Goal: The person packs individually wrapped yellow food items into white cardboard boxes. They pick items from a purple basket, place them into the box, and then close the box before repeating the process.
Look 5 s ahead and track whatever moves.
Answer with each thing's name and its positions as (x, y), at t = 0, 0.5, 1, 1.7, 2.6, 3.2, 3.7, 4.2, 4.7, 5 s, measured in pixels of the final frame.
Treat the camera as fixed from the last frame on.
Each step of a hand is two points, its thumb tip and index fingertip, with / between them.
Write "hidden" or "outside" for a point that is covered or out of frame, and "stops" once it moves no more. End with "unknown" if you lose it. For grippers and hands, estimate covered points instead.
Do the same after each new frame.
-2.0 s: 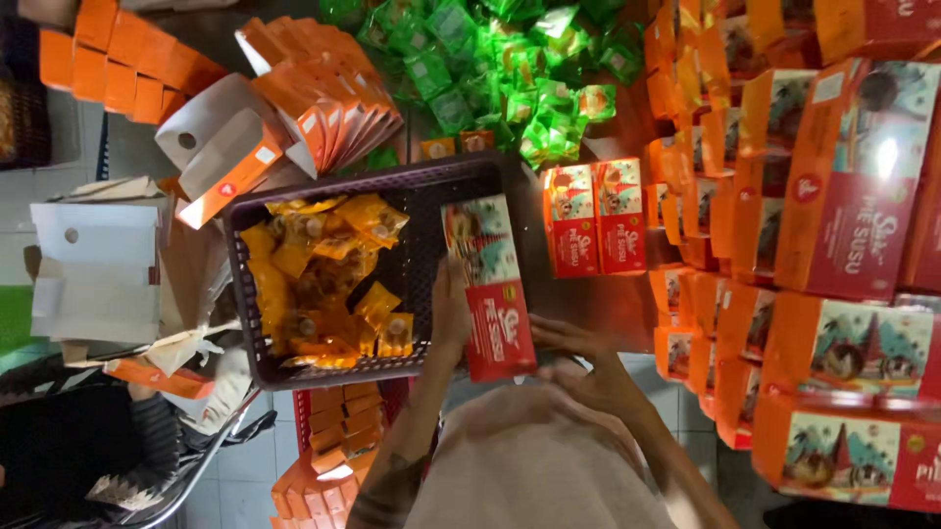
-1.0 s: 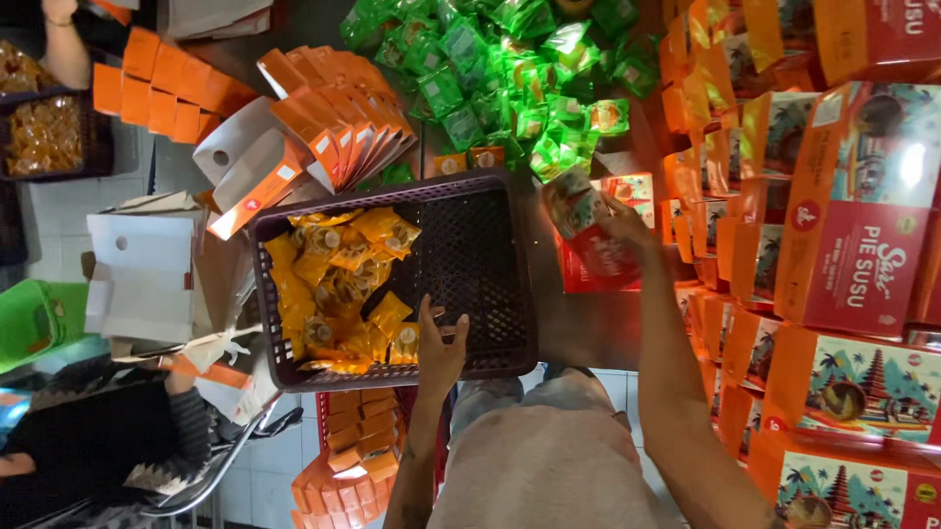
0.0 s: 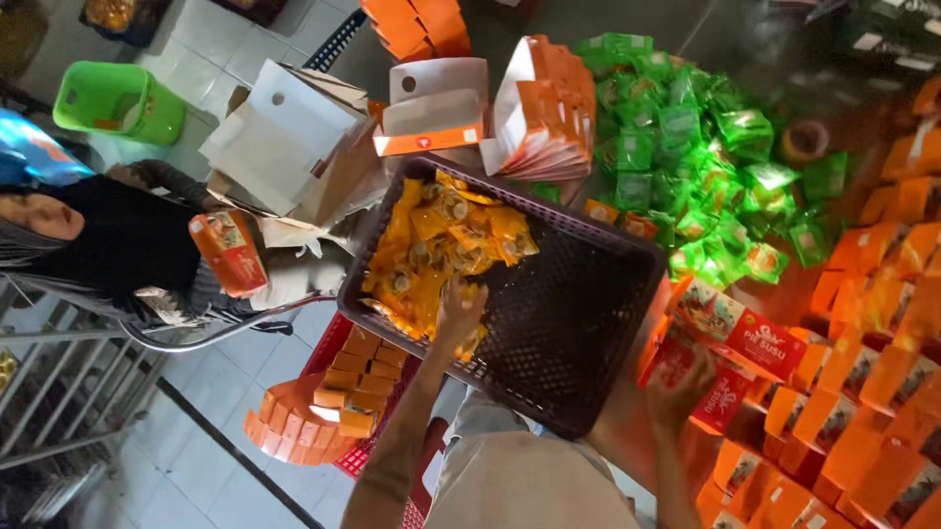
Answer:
orange Pie Susu box with white interior: (429, 123) (431, 123) (573, 310) (558, 330) stops
bunch of yellow wrapped pies: hidden hidden hidden hidden (422, 264) (434, 281) (435, 271) (418, 274) (442, 274) (484, 288)
left hand: (491, 293)/(464, 273) (449, 146)/(442, 121) (519, 278)/(518, 271) (433, 276)/(438, 281) (437, 254)/(443, 259) (418, 238)/(453, 260) (433, 252)/(462, 275) (423, 248)/(428, 268) (453, 257)/(459, 271) (478, 254)/(492, 278)
right hand: (670, 369)/(700, 344) (627, 403)/(650, 388) (546, 347)/(573, 353) (450, 256)/(459, 230) (484, 247)/(485, 219) (452, 289)/(473, 291) (473, 294)/(473, 277) (480, 257)/(522, 246) (517, 288)/(532, 286) (491, 306)/(514, 304)

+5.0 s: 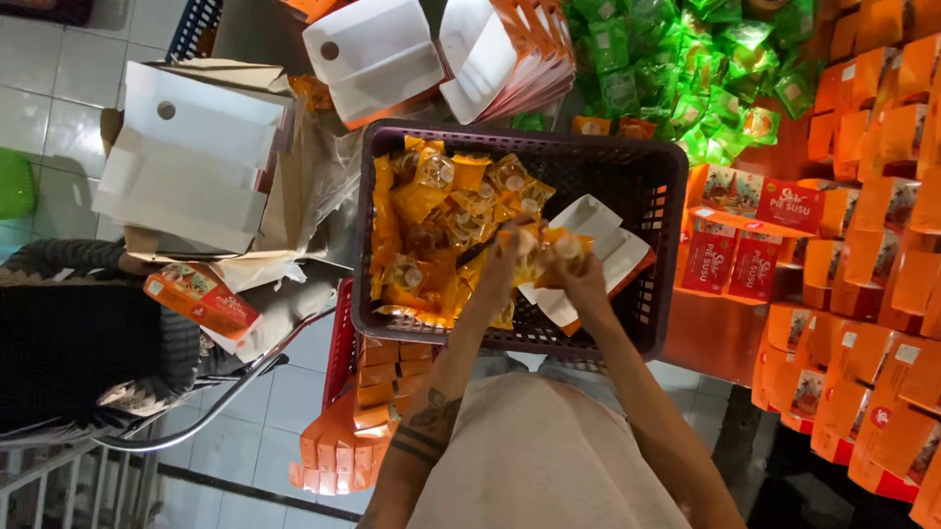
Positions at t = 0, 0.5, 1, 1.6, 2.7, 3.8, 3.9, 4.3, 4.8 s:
orange Pie Susu box with white interior: (591, 260) (591, 260) (584, 257) (591, 258) (581, 235) stops
bunch of yellow wrapped pies: (544, 254) (559, 264) (582, 260) (552, 291) (551, 282) stops
bunch of yellow wrapped pies: hidden hidden hidden hidden (394, 282) (562, 263) (581, 263) (596, 278) (607, 262)
left hand: (536, 219)/(544, 240) (548, 210)/(557, 230) (537, 266)/(525, 269) (538, 292)/(525, 274) (408, 285)/(393, 269) (561, 258)/(565, 247) (559, 265)/(584, 242) (608, 255)/(603, 266) (572, 281)/(534, 298)
right hand: (542, 269)/(559, 257) (563, 268)/(569, 267) (572, 271)/(586, 258) (540, 305)/(554, 282) (441, 268)/(454, 266) (570, 291)/(585, 279) (604, 280)/(617, 278) (613, 271)/(617, 251) (608, 263)/(620, 275)

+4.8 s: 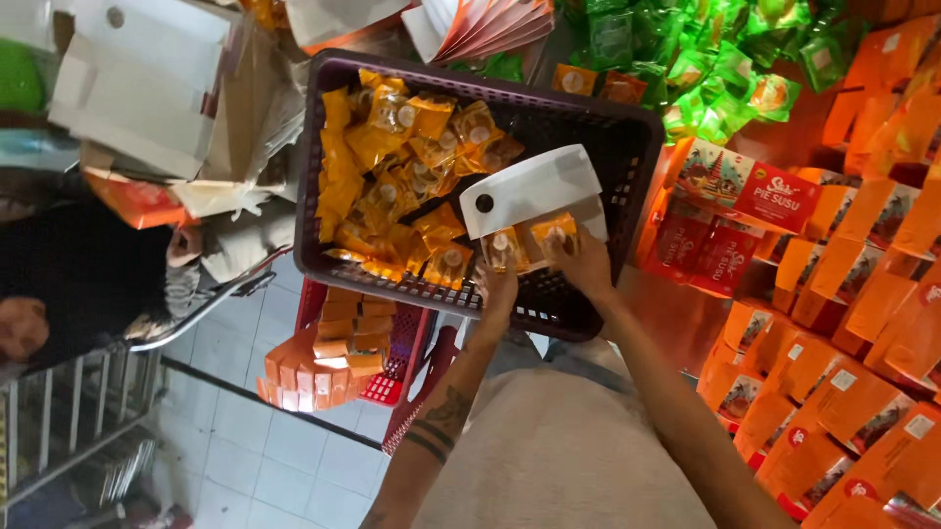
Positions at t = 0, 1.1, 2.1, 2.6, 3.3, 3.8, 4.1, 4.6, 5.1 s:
bunch of yellow wrapped pies: (554, 237) (529, 228) stops
bunch of yellow wrapped pies: hidden hidden (348, 221) (400, 214) (486, 256) (553, 262) (559, 274) (588, 235) (524, 211)
left hand: (512, 252)/(481, 263) (449, 251)/(425, 211) (294, 190)/(333, 196) (385, 212)/(419, 215) (441, 219)/(456, 226) (525, 249)/(508, 245) (541, 260)/(532, 258) (508, 236)/(517, 236) (512, 238)/(492, 212)
right hand: (550, 238)/(565, 252) (408, 174)/(435, 160) (430, 168)/(473, 171) (420, 174)/(440, 150) (514, 282)/(538, 291) (562, 285)/(576, 259) (556, 289)/(566, 241) (592, 223)/(594, 220) (566, 224)/(552, 234)

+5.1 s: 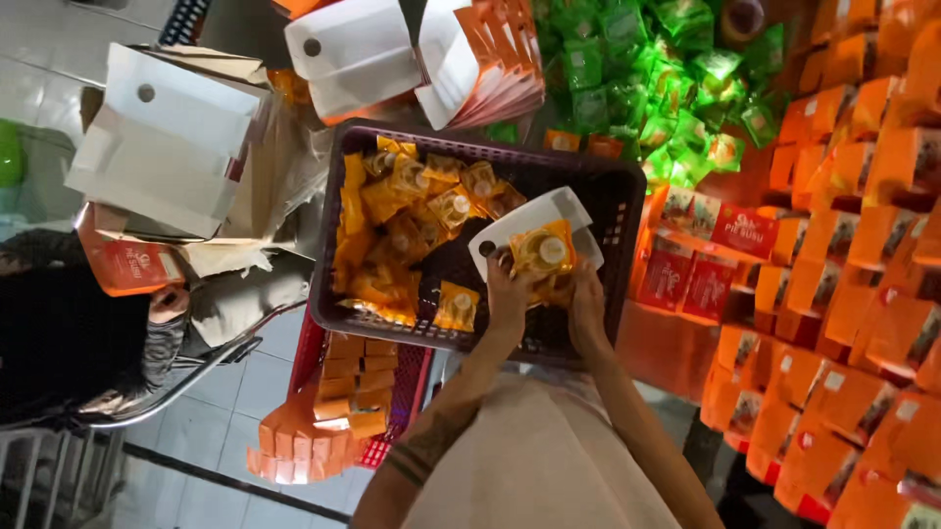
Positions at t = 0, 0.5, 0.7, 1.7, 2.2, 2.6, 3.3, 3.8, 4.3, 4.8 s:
orange Pie Susu box with white interior: (535, 242) (535, 242) (532, 247) (523, 244) (523, 243) (522, 261) (527, 261) (531, 270) (529, 268) (576, 280)
bunch of yellow wrapped pies: (544, 250) (566, 266) (584, 269) (566, 244) (568, 244) hidden hidden hidden hidden hidden
left hand: (535, 275)/(515, 253) (551, 310)/(537, 257) (528, 292)/(501, 270) (479, 250)/(462, 229) (484, 247)/(465, 225) (473, 268)/(471, 249) (518, 264)/(529, 226) (499, 264)/(529, 241) (535, 283)/(511, 242) (560, 316)/(549, 266)
right hand: (585, 258)/(569, 270) (552, 270)/(571, 263) (571, 269)/(590, 268) (545, 276)/(557, 251) (558, 237)/(566, 223) (586, 254)/(572, 234) (581, 257)/(562, 235) (588, 293)/(564, 249) (555, 292)/(563, 239) (604, 310)/(630, 250)

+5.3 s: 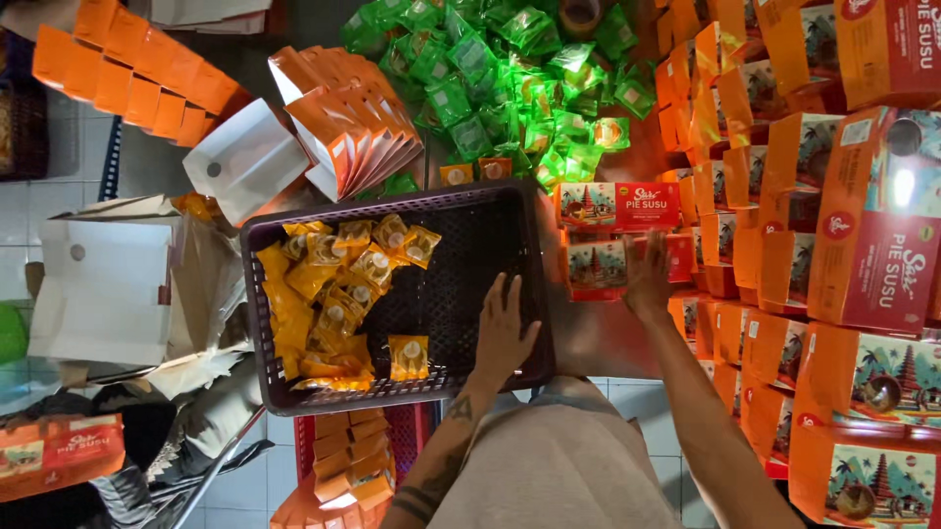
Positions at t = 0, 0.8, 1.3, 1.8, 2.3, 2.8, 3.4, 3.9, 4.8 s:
orange Pie Susu box with white interior: (309, 121) (309, 121) (243, 78) (472, 282) (467, 267) (471, 275) stops
bunch of yellow wrapped pies: (409, 357) (409, 357) (409, 357) (409, 357) (400, 351) (397, 361) (380, 359) (321, 367) (305, 381)
left hand: (538, 329)/(519, 283) (371, 249)/(348, 239) (221, 146)/(238, 146) (379, 296)/(396, 295) (379, 357)/(391, 358) (362, 384)/(359, 382) (367, 362)/(342, 336) (297, 378)/(302, 370) (302, 383)/(301, 370)
right hand: (625, 293)/(624, 231) (521, 316)/(548, 282) (545, 390)/(591, 372) (489, 323)/(518, 288) (476, 308)/(478, 286) (391, 381)/(386, 338) (362, 372)/(370, 356) (390, 362)/(391, 342) (284, 326)/(306, 320)

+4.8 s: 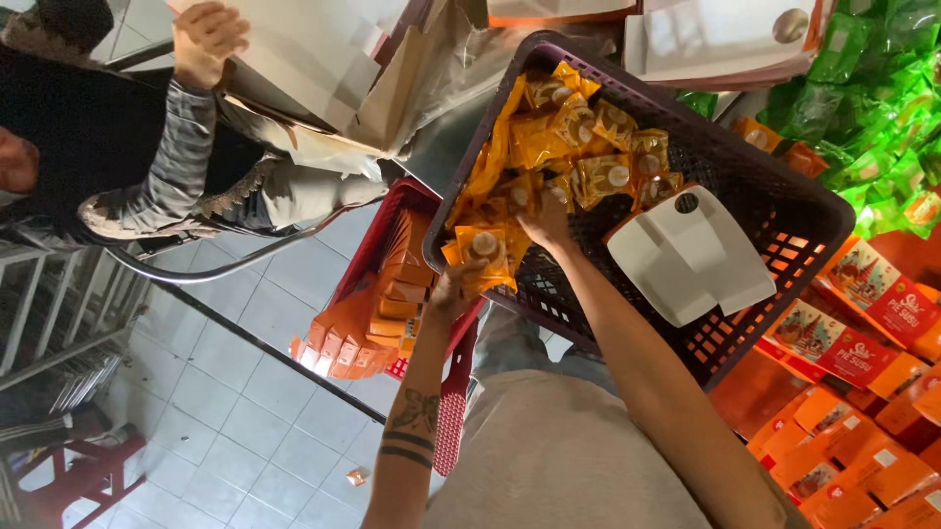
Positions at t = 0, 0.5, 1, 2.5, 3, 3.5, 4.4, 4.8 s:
orange Pie Susu box with white interior: (690, 256) (690, 256) (690, 256) (719, 257) (687, 276) (685, 288) stops
bunch of yellow wrapped pies: (482, 254) (511, 252) (576, 219) (693, 295) (627, 280) stops
yellow wrapped pie: hidden hidden hidden hidden (677, 197) (668, 193) (657, 201) (658, 151)
left hand: (498, 266)/(491, 244) (516, 240)/(523, 233) (577, 232)/(571, 225) (710, 277)/(669, 237) (628, 272)/(602, 257) (603, 175)/(563, 150) (557, 204)/(528, 195) (558, 203)/(531, 196)
right hand: (512, 193)/(524, 195) (579, 242)/(579, 223) (693, 254)/(698, 248) (699, 298)/(693, 300) (629, 283)/(640, 295) (662, 202)/(679, 196) (648, 198)/(665, 192) (638, 140)/(668, 156)

